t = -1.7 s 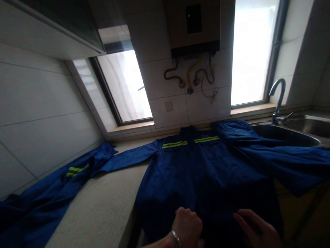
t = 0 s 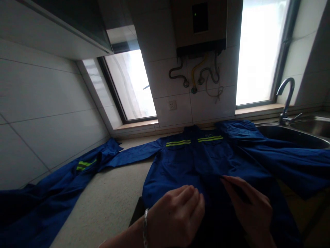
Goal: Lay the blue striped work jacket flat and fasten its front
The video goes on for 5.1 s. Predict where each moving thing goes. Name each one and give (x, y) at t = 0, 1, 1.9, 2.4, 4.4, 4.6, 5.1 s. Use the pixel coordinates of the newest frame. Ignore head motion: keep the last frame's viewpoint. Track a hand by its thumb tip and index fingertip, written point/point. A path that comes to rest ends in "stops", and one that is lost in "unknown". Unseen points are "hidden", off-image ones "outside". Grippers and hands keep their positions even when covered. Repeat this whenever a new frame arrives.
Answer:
blue work jacket with yellow stripes: (203, 176) (204, 177) (204, 179) (200, 172) (196, 168) (195, 165) (195, 165)
left hand: (199, 212)/(205, 198) (201, 195)/(205, 196) (193, 230)/(197, 224) unknown
right hand: (226, 185)/(225, 181) (215, 199)/(212, 182) (206, 223)/(202, 227) (201, 195)/(200, 196) (192, 138)/(191, 137) stops

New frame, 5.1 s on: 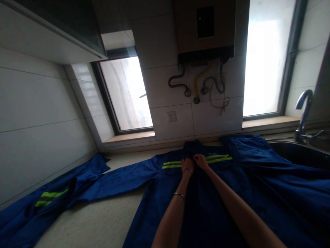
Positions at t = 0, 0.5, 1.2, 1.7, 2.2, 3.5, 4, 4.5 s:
left hand: (192, 161)/(191, 161) (191, 161)/(191, 159) (192, 159)/(191, 160) (191, 160)/(190, 161) (191, 161)/(191, 160) (193, 160)/(191, 160) (184, 160)/(180, 155) unknown

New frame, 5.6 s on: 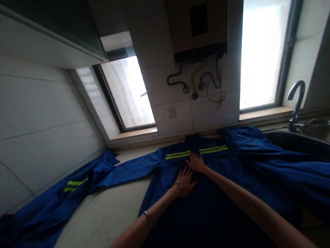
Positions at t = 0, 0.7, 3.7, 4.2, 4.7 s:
left hand: (198, 182)/(195, 170) outside/(188, 219) unknown
right hand: (187, 159)/(190, 153) (203, 195)/(196, 179) (228, 150)/(224, 150) (224, 160)/(218, 156) (221, 158)/(219, 159)

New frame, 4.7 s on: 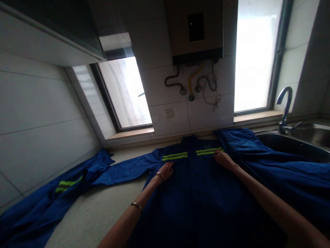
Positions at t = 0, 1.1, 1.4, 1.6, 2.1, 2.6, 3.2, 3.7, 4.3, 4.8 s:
left hand: (172, 169)/(175, 164) (218, 160)/(213, 156) (214, 155)/(214, 153) (211, 153)/(213, 153) (211, 153)/(211, 154) (210, 154)/(211, 152) (210, 155)/(211, 151) (164, 160)/(168, 160) (168, 163)/(171, 163) (172, 164)/(174, 165)
right hand: (216, 158)/(214, 159) (216, 152)/(214, 152) (216, 150)/(214, 149) (216, 150)/(214, 150) (216, 152)/(213, 151) (215, 155)/(213, 152) (216, 156)/(214, 153) (195, 162)/(191, 160) (177, 158)/(174, 156) (178, 156)/(175, 156)

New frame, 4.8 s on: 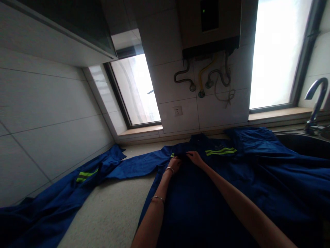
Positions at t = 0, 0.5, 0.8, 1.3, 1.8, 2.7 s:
left hand: (181, 162)/(183, 163) (180, 162)/(181, 161) (180, 160)/(181, 160) (181, 160)/(181, 161) (180, 160)/(183, 156) (183, 165)/(183, 159)
right hand: (187, 154)/(184, 154) (187, 155)/(184, 155) (186, 157)/(183, 156) (185, 160)/(182, 159) (185, 161)/(183, 160) (189, 156)/(185, 154)

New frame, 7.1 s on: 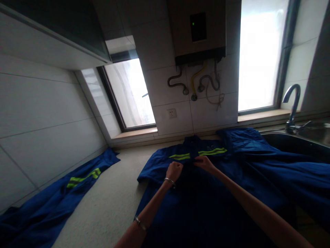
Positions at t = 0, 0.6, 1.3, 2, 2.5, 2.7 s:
left hand: (181, 166)/(182, 172) (185, 170)/(188, 171) (185, 167)/(186, 167) (185, 165)/(187, 162) (188, 170)/(189, 170) (189, 171)/(189, 172)
right hand: (193, 164)/(193, 164) (195, 157)/(195, 157) (192, 164)/(190, 163) (192, 167)/(190, 164) (194, 170)/(190, 168) (193, 171)/(191, 170)

